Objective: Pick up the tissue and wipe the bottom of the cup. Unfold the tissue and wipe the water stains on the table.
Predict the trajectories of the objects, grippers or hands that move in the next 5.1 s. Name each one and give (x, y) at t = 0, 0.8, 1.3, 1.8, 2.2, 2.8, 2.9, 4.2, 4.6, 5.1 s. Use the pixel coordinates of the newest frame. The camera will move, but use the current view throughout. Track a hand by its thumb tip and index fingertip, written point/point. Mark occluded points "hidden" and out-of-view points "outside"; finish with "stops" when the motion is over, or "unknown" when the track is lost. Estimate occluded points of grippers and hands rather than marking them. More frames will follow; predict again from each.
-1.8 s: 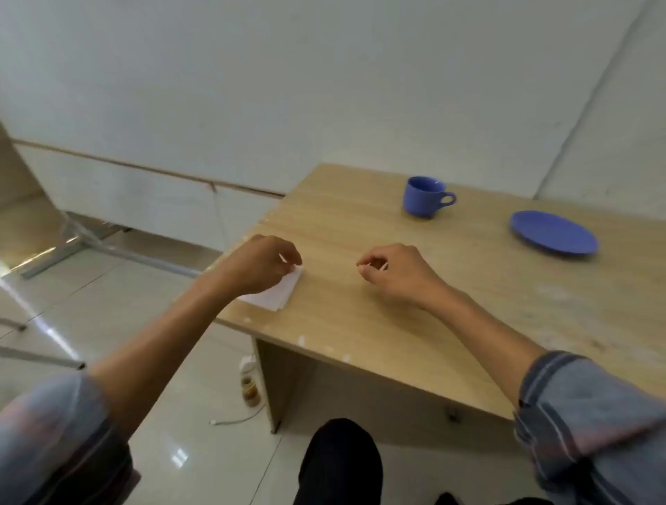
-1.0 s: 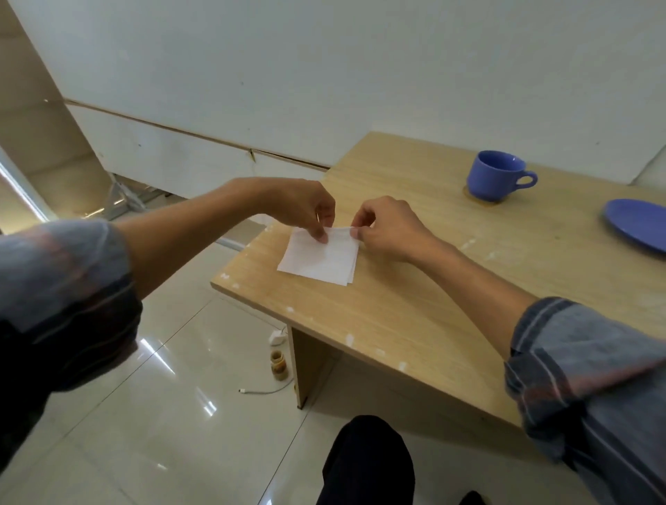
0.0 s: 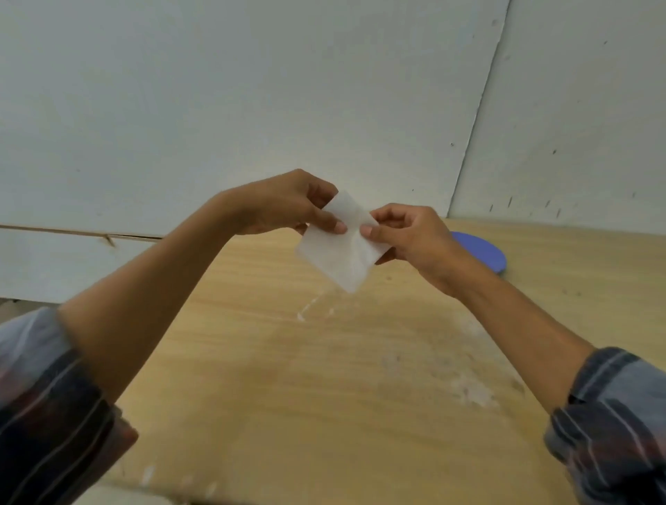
white paper tissue: (343, 244) (412, 186) (394, 196) (389, 199) (381, 206) (360, 215) (358, 213) (274, 209) (310, 192) (349, 191)
blue cup: (330, 233) (330, 233) (330, 233) (330, 233) (330, 233) (331, 227) (330, 225) (245, 221) stops
left hand: (342, 227)/(350, 220) (397, 181)/(417, 170) (384, 153)/(391, 184) (380, 203)/(380, 187) (328, 197)/(327, 191) (338, 233)/(321, 196) (336, 231)/(318, 194) (249, 229)/(234, 192) (278, 190)/(282, 173) (342, 186)/(345, 182)
right hand: (363, 229)/(362, 225) (425, 191)/(428, 176) (423, 195)/(412, 187) (392, 206)/(394, 186) (379, 220)/(381, 210) (361, 228)/(359, 226) (359, 225)/(359, 222) (274, 224)/(276, 222) (319, 194)/(312, 195) (353, 169)/(339, 186)

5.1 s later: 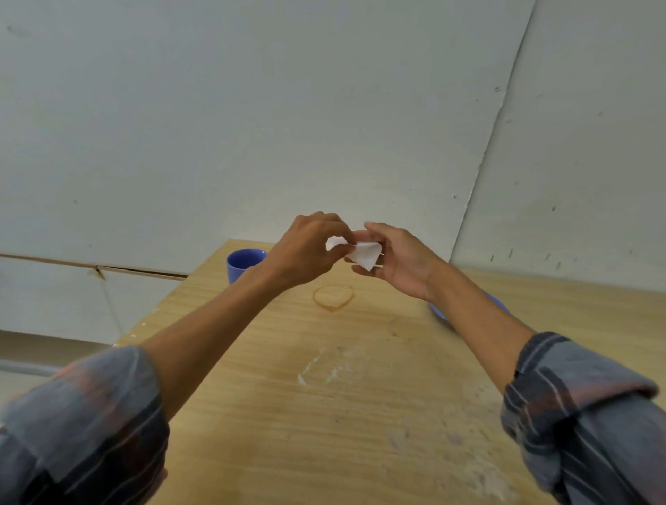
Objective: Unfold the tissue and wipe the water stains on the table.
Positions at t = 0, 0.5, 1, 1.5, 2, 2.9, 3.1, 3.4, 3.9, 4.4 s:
white paper tissue: (359, 251) (366, 260) (371, 268) (367, 249) (352, 291) (344, 288) (344, 306) (363, 285) (344, 299) (359, 306)
left hand: (351, 244)/(354, 238) (351, 228)/(353, 229) (353, 230)/(356, 230) (316, 279)/(322, 274) (308, 288)/(313, 282) (307, 289)/(313, 282) (307, 290)/(313, 282) (307, 289)/(314, 281) (307, 290)/(314, 281) (318, 271)/(330, 277)
right hand: (363, 227)/(347, 242) (386, 259)/(376, 256) (370, 253)/(367, 252) (378, 249)/(363, 245) (363, 301)/(348, 294) (355, 297)/(341, 292) (356, 317)/(337, 310) (369, 278)/(351, 276) (357, 311)/(339, 302) (362, 291)/(347, 295)

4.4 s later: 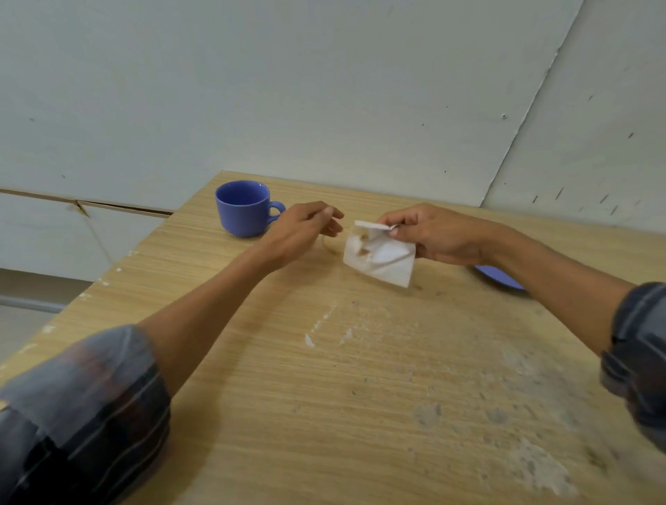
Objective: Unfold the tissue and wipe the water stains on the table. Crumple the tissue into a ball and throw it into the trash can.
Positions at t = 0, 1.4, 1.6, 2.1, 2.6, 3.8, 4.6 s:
white paper tissue: (380, 254) (335, 197) (338, 207) (352, 227) (338, 258) (354, 231) (360, 251)
left hand: (329, 210)/(342, 218) (331, 192)/(331, 202) (329, 205)/(334, 203) (336, 228)/(345, 229) (309, 258)/(335, 249) (329, 231)/(337, 237) (338, 250)/(351, 249)
right hand: (384, 235)/(365, 241) (377, 190)/(369, 202) (377, 227)/(371, 235) (386, 233)/(380, 238) (381, 246)/(373, 245) (392, 261)/(387, 242) (393, 262)/(388, 242)

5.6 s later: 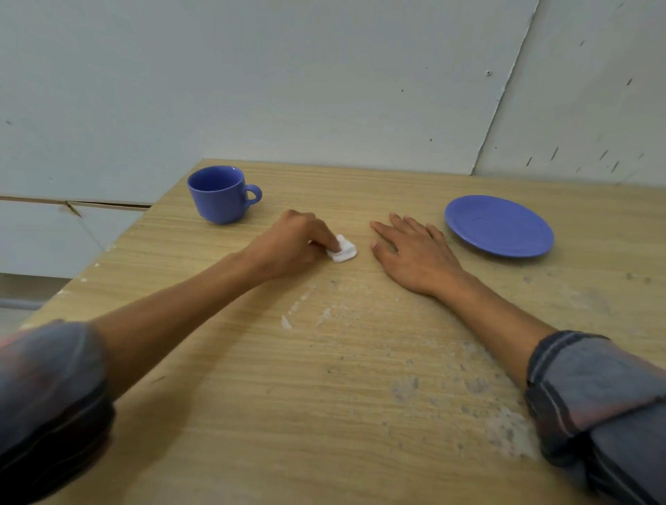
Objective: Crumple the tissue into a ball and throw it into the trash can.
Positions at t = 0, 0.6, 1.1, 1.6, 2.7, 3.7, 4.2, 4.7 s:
white paper tissue: (342, 249) (342, 210) (323, 213) (350, 231) (325, 263) outside hidden outside
left hand: (317, 249)/(335, 247) (311, 216)/(318, 227) (296, 212)/(310, 215) (324, 231)/(339, 231) (312, 255)/(330, 261) (655, 253)/outside unknown
right hand: (375, 241)/(373, 219) (365, 240)/(378, 219) (364, 240)/(378, 219) (365, 239)/(378, 218) (363, 242)/(354, 239) outside unknown

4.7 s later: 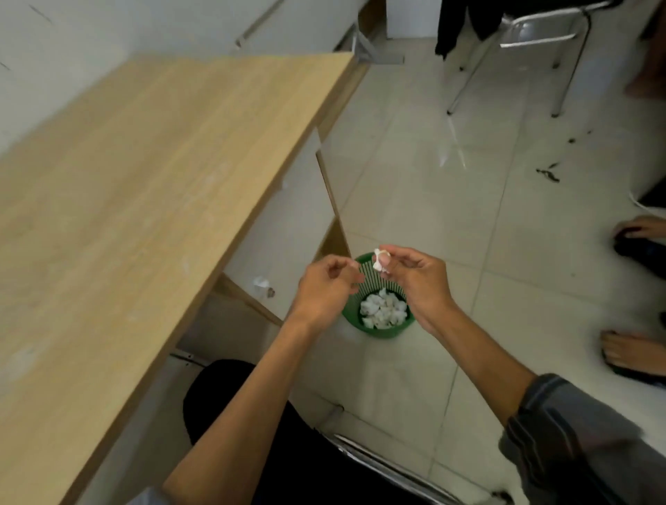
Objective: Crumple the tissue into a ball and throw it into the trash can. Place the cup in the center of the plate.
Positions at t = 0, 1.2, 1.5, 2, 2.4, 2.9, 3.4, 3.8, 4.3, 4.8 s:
left hand: (354, 262)/(360, 265) (321, 211)/(326, 220) (136, 162)/(158, 173) outside outside outside outside outside outside outside
right hand: (379, 259)/(379, 248) (331, 168)/(324, 163) (163, 125)/(155, 127) outside outside outside outside outside outside outside

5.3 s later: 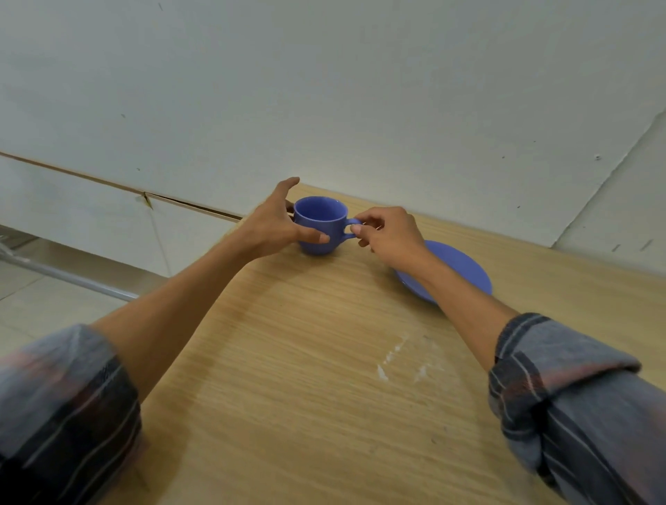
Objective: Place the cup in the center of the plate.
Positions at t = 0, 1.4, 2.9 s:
blue cup: (321, 225) (444, 254) (445, 256)
left hand: (325, 238)/(299, 178) (465, 275)/(435, 227) (399, 268)/(393, 257)
right hand: (354, 226)/(350, 223) (488, 264)/(482, 257) (489, 290)/(486, 284)

